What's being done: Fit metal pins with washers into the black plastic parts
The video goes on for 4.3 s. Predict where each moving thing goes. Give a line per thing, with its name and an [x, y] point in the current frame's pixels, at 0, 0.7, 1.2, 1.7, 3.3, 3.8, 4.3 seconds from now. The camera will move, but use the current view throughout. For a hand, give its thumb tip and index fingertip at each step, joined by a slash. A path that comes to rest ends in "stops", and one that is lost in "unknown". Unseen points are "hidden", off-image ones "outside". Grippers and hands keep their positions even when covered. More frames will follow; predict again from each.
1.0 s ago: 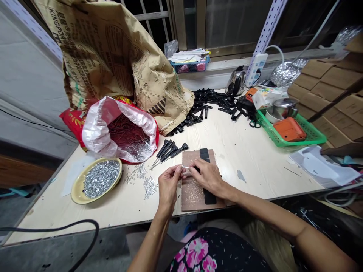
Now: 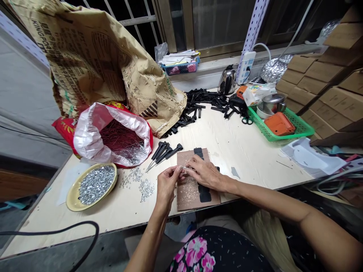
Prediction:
black plastic part with metal pin: [200, 169] [219, 146] [220, 164] [220, 163] hidden hidden hidden
left hand: [182, 168]/[183, 169] [190, 169]/[187, 159] [191, 169]/[186, 158] [191, 169]/[187, 158] [163, 173]/[162, 170] unknown
right hand: [188, 170]/[187, 168] [205, 150]/[206, 151] [207, 166]/[208, 169] [205, 166]/[208, 171] unknown

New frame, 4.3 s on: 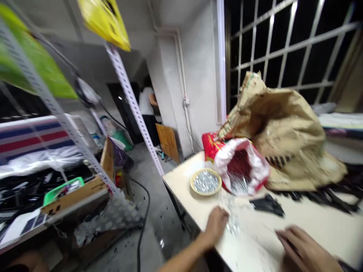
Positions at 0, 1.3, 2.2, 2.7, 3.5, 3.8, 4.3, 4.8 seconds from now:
black plastic part with metal pin: hidden [312, 252] outside outside outside outside outside outside
left hand: [228, 218]/[232, 220] [275, 215]/[272, 214] [292, 225]/[289, 225] [294, 229]/[291, 228] [322, 258]/[313, 247] [322, 261]/[316, 251] [319, 260]/[315, 250] [318, 258]/[313, 248]

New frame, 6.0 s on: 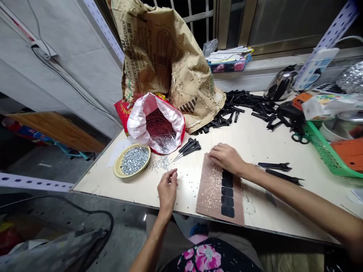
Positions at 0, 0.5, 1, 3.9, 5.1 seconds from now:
black plastic part with metal pin: hidden [187, 148] [189, 160] hidden hidden
left hand: [175, 173]/[176, 170] [173, 179]/[175, 175] [173, 173]/[174, 174] [193, 177]/[192, 171] [221, 189]/[220, 173]
right hand: [211, 157]/[212, 158] [182, 158]/[184, 159] [183, 161]/[175, 157] [205, 183]/[197, 180] unknown

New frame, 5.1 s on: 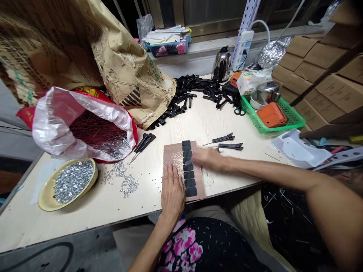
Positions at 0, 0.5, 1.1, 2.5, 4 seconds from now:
black plastic part with metal pin: hidden [213, 160] [219, 163] [207, 133] [207, 133]
black plastic part with metal pin: hidden hidden hidden [143, 153] [161, 174]
left hand: [182, 179]/[177, 165] [181, 179]/[178, 165] [178, 182]/[175, 169] [131, 186]/[136, 186] [133, 180]/[135, 177]

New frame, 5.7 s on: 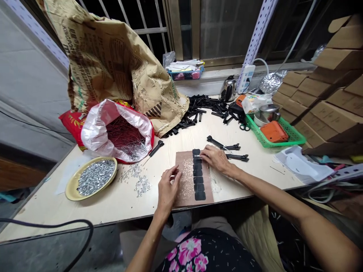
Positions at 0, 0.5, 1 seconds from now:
black plastic part with metal pin: [214, 156] [216, 155] [218, 163]
left hand: [182, 173]/[180, 165] [187, 179]/[185, 166] [186, 180]/[185, 166]
right hand: [200, 155]/[200, 155] [205, 163]/[206, 167] [204, 167]/[204, 173]

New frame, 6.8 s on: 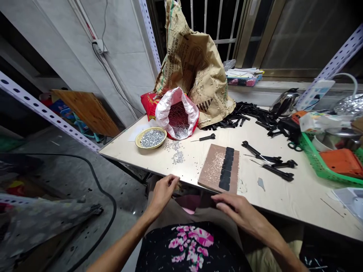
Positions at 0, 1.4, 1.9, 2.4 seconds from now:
black plastic part with metal pin: [207, 138] [205, 153] [214, 157] [229, 163]
left hand: [180, 176]/[180, 182] [184, 143]/[184, 144] [192, 146]/[192, 145] [205, 147]/[205, 147]
right hand: [218, 206]/[210, 201] [194, 148]/[189, 145] [202, 150]/[198, 150] [213, 151]/[212, 153]

